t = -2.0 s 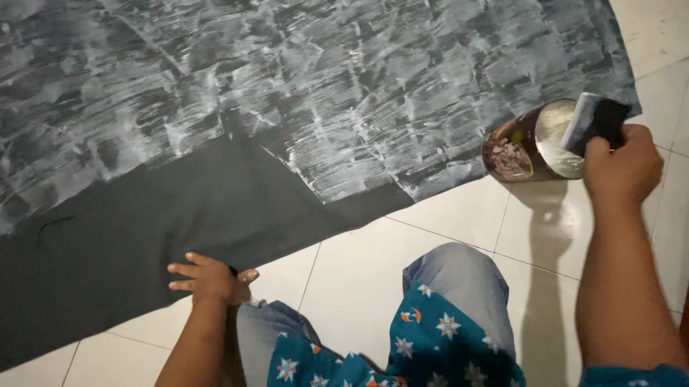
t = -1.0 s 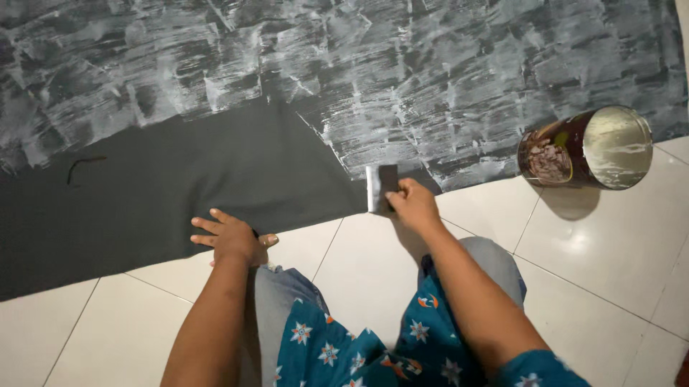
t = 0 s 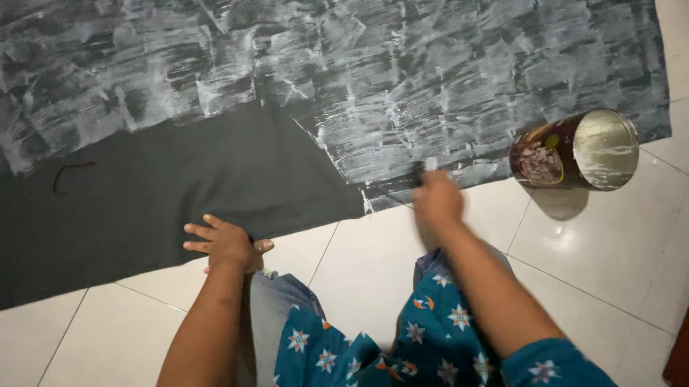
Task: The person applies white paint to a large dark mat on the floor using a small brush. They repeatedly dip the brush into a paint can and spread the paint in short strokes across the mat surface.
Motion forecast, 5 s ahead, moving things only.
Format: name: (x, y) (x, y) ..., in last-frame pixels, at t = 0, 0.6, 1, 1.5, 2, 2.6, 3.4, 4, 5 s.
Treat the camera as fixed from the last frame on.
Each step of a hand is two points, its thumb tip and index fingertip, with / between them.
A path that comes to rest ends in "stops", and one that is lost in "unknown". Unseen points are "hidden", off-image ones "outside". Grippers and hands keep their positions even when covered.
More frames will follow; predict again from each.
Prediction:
small flat black paint brush: (424, 171) (450, 179) (392, 203) (431, 176) (472, 181) (474, 188) (507, 185) (546, 162) (382, 125)
brown open paint can: (575, 151) (575, 151) (575, 151) (575, 151) (575, 151) (575, 151) (575, 151) (571, 142) (390, 113)
left hand: (272, 243)/(203, 218) (273, 245)/(203, 219) (274, 244)/(205, 218) (274, 241)/(206, 213) (247, 235)/(237, 229) (256, 259)/(250, 248) (257, 259)/(250, 249) (245, 252)/(243, 245) (178, 163)/(149, 139)
right hand: (419, 187)/(424, 179) (464, 191)/(462, 181) (412, 208)/(408, 197) (435, 190)/(443, 183) (469, 190)/(475, 195) (470, 190)/(481, 192) (506, 185)/(529, 176) (548, 168)/(562, 163) (388, 156)/(386, 146)

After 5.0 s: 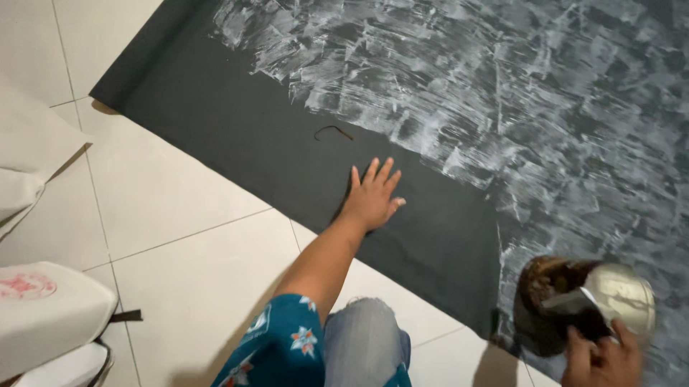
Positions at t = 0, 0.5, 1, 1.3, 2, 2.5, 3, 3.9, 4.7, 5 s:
small flat black paint brush: (579, 312) (476, 254) (469, 261) (463, 262) (455, 258) (625, 324) (631, 331) (515, 240) (601, 297) (598, 307)
left hand: (403, 200)/(398, 169) (192, 184)/(149, 198) (201, 207)/(174, 225) (202, 203)/(175, 223) (287, 163)/(255, 149) (289, 167)/(256, 152) (293, 169)/(259, 153) stops
right hand: (561, 336)/(568, 329) (484, 256)/(472, 262) (479, 267)/(471, 272) (472, 269)/(463, 275) (461, 266)/(456, 274) (606, 327)/(616, 333) (629, 330)/(621, 339) (511, 237)/(519, 242) (586, 313)/(600, 313) (588, 316)/(607, 320)

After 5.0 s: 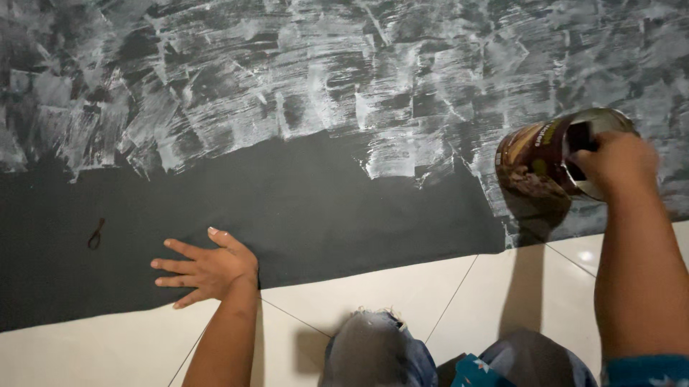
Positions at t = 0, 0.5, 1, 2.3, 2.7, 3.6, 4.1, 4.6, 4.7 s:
small flat black paint brush: (581, 141) (626, 158) (409, 196) (361, 234) (436, 187) (571, 150) (627, 139) (508, 231) (519, 231)
right hand: (578, 156)/(596, 147) (608, 173)/(615, 164) (423, 213)/(429, 203) (380, 239)/(376, 223) (446, 198)/(449, 185) (564, 165)/(585, 155) (628, 155)/(637, 158) (511, 234)/(519, 230) (520, 236)/(526, 231)

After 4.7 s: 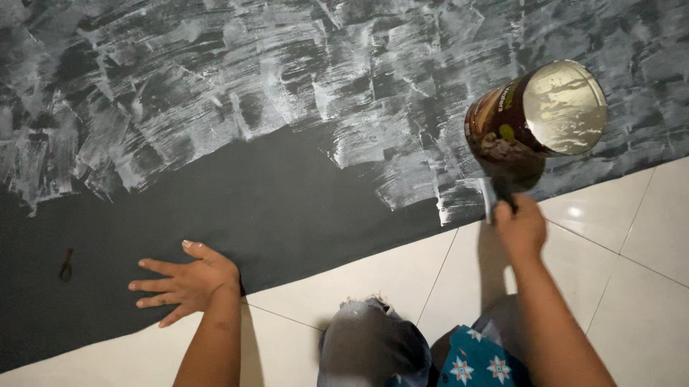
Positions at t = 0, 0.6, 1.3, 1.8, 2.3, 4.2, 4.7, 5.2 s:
small flat black paint brush: (497, 198) (565, 197) (560, 86) (300, 147) (268, 155) (516, 243) stops
right hand: (499, 203)/(505, 197) (570, 207)/(569, 212) (569, 101)/(585, 98) (304, 149)/(313, 143) (280, 167)/(280, 151) (522, 252)/(513, 262) stops

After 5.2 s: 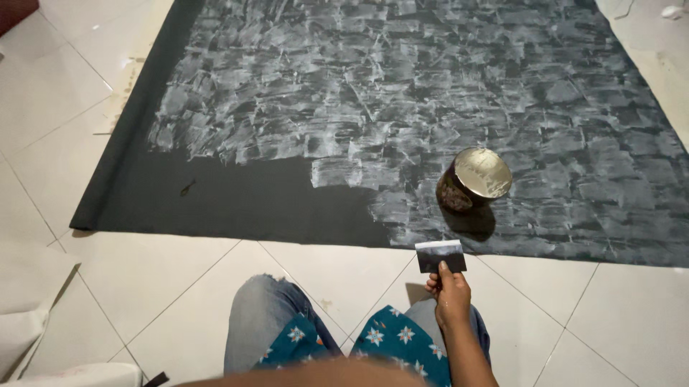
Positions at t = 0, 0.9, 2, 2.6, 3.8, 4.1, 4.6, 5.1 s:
small flat black paint brush: (440, 256) (434, 257) (490, 170) (362, 198) (367, 193) (488, 169) (494, 172) (386, 232)
left hand: outside/(478, 343) (274, 263)/(263, 253) (288, 259)/(276, 256) (283, 259)/(273, 258) (286, 261)/(274, 259) (287, 260)/(275, 260) (290, 260)/(277, 258) (284, 263)/(271, 261)
right hand: (443, 261)/(438, 271) (435, 265)/(433, 274) (487, 167)/(498, 170) (360, 195)/(370, 193) (379, 203)/(382, 199) (488, 173)/(494, 168) (494, 180)/(503, 176) (389, 231)/(398, 228)

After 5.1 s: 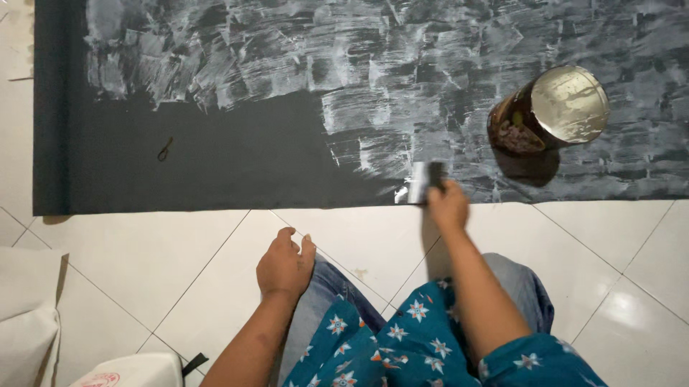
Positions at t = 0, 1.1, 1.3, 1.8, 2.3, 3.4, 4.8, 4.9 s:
small flat black paint brush: (426, 182) (568, 96) (538, 112) (473, 130) (407, 172) (452, 162) (530, 199) (542, 194)
left hand: (308, 239)/(291, 234) (313, 237)/(295, 231) (314, 231)/(296, 226) (313, 234)/(297, 228) (307, 236)/(293, 229) (307, 232)/(291, 227) (304, 233)/(288, 226) (297, 228)/(283, 222)
right hand: (432, 182)/(442, 175) (579, 107)/(584, 97) (535, 115)/(556, 107) (478, 140)/(486, 144) (397, 170)/(408, 165) (450, 161)/(463, 156) (529, 205)/(530, 211) (543, 201)/(543, 209)

